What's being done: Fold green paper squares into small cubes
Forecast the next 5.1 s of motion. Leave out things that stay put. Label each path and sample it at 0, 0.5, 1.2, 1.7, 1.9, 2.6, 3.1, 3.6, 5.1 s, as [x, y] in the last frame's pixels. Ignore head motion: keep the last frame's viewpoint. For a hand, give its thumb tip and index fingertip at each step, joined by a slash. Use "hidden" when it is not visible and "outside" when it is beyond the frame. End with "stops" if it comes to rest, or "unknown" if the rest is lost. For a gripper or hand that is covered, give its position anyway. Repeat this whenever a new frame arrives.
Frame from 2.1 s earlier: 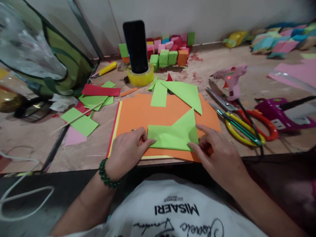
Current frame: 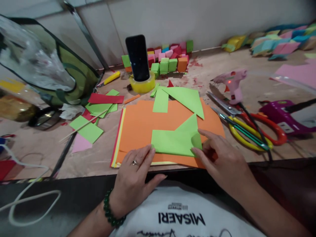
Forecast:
green paper sheet: [181, 140] [181, 140] [182, 141] [182, 136] [182, 140] [182, 137] [185, 141] [186, 140] [195, 146]
green craft knife: [243, 131] [243, 131] [243, 131] [243, 131] [243, 131] [243, 131] [246, 125] [251, 139] [229, 162]
left hand: [161, 172]/[158, 149] [173, 185]/[162, 150] [175, 187]/[167, 150] [172, 182]/[166, 150] [172, 183]/[166, 150] [164, 175]/[161, 154] [167, 167]/[160, 158] [180, 144]/[173, 133] [192, 148]/[200, 133]
right hand: [197, 148]/[198, 132] [197, 148]/[198, 132] [199, 149]/[199, 134] [177, 164]/[174, 160] [204, 165]/[193, 161] [183, 163]/[171, 158] [258, 137]/[255, 134] [285, 163]/[274, 155] [253, 171]/[245, 172]

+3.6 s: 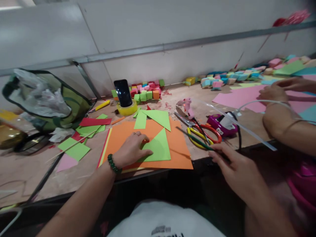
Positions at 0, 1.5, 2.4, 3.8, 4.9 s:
green paper sheet: [158, 147] [164, 151] hidden [165, 149] [165, 149]
green craft knife: [197, 140] [188, 159] [185, 166] [176, 166] [159, 171]
left hand: [153, 150]/[148, 143] [160, 152]/[168, 141] unknown
right hand: [212, 152]/[209, 149] [197, 161]/[198, 165] [195, 167]/[196, 174] [187, 169]/[188, 174] [168, 171]/[171, 181]

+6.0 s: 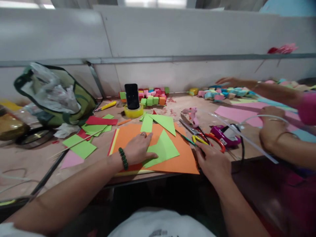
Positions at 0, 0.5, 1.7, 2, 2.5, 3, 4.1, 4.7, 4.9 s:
green paper sheet: [164, 149] [164, 147] [162, 138] [167, 135] [167, 141] [154, 141] [152, 159] [155, 148] [155, 149]
green craft knife: [189, 140] [176, 136] stops
green rectangular paper strip: hidden hidden [145, 157] [125, 132] [115, 138] stops
left hand: [158, 154]/[152, 135] [165, 154]/[155, 144] [155, 142]/[152, 140] [126, 126]/[126, 123] [149, 151]/[142, 123] [146, 150]/[150, 132] [145, 166]/[131, 135] [141, 151]/[139, 154] [144, 151]/[140, 156]
right hand: [198, 148]/[196, 144] [172, 162]/[172, 147] [167, 138]/[173, 124] [176, 135]/[179, 123] [167, 136]/[178, 121] [171, 139]/[176, 124] [169, 161]/[158, 162] [167, 149]/[168, 147] [163, 146]/[166, 141]

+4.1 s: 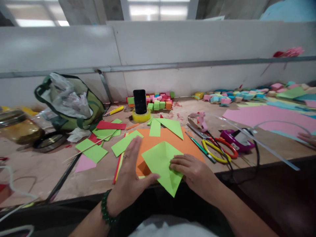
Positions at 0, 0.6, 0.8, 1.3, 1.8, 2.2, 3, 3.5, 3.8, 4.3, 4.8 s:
green paper sheet: [164, 165] [166, 153] [165, 154] [169, 158] [168, 171] [167, 176] [166, 162] [167, 156] stops
left hand: [159, 172]/[144, 140] [152, 156]/[150, 159] [155, 156]/[150, 161] [160, 158]/[155, 149] [167, 159]/[158, 168] [168, 158]/[167, 164] [159, 152]/[161, 148] [174, 180]/[168, 175] [178, 185]/[171, 173] [175, 188]/[171, 174] [172, 188]/[166, 172]
right hand: [182, 167]/[170, 168] [178, 154]/[178, 152] [173, 151]/[175, 146] [170, 153]/[182, 154] [170, 158]/[178, 165] [170, 162]/[174, 170] [169, 156]/[174, 161] [171, 153]/[176, 157] [171, 153]/[176, 157] [175, 170]/[173, 174] [178, 174]/[176, 175]

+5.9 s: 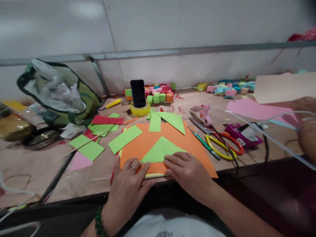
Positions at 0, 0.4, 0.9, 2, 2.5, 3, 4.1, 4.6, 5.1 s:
green paper sheet: [161, 151] [164, 151] [164, 150] [163, 154] [161, 154] [163, 156] [167, 162] stops
left hand: [152, 177]/[150, 165] [149, 177]/[148, 165] [151, 160]/[152, 146] [146, 158]/[139, 169] [146, 155]/[140, 163] [148, 156]/[144, 157] [146, 156]/[144, 161] [147, 159]/[145, 165] [146, 158]/[145, 164]
right hand: [168, 168]/[165, 163] [199, 165]/[194, 162] [176, 158]/[174, 141] [179, 153]/[179, 149] [170, 153]/[173, 142] [170, 155]/[181, 153] [181, 149]/[183, 152] stops

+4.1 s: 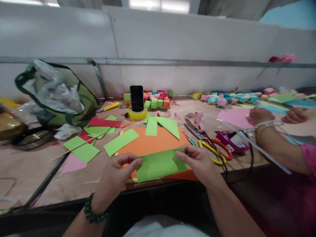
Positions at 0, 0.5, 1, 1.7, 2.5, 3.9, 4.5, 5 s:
green paper sheet: [161, 165] [163, 165] [163, 165] [158, 160] [156, 161] stops
left hand: [142, 159]/[139, 164] [142, 162]/[140, 168] [141, 161]/[140, 167] [139, 155]/[137, 161] [140, 160]/[149, 158] [146, 174]/[147, 183] [147, 179]/[153, 179] [124, 189]/[137, 179]
right hand: [175, 153]/[176, 156] [176, 154]/[177, 156] [175, 154]/[176, 155] [169, 150]/[172, 152] [164, 153]/[170, 158] [171, 171]/[166, 178] [164, 174]/[159, 177] [184, 169]/[175, 173]

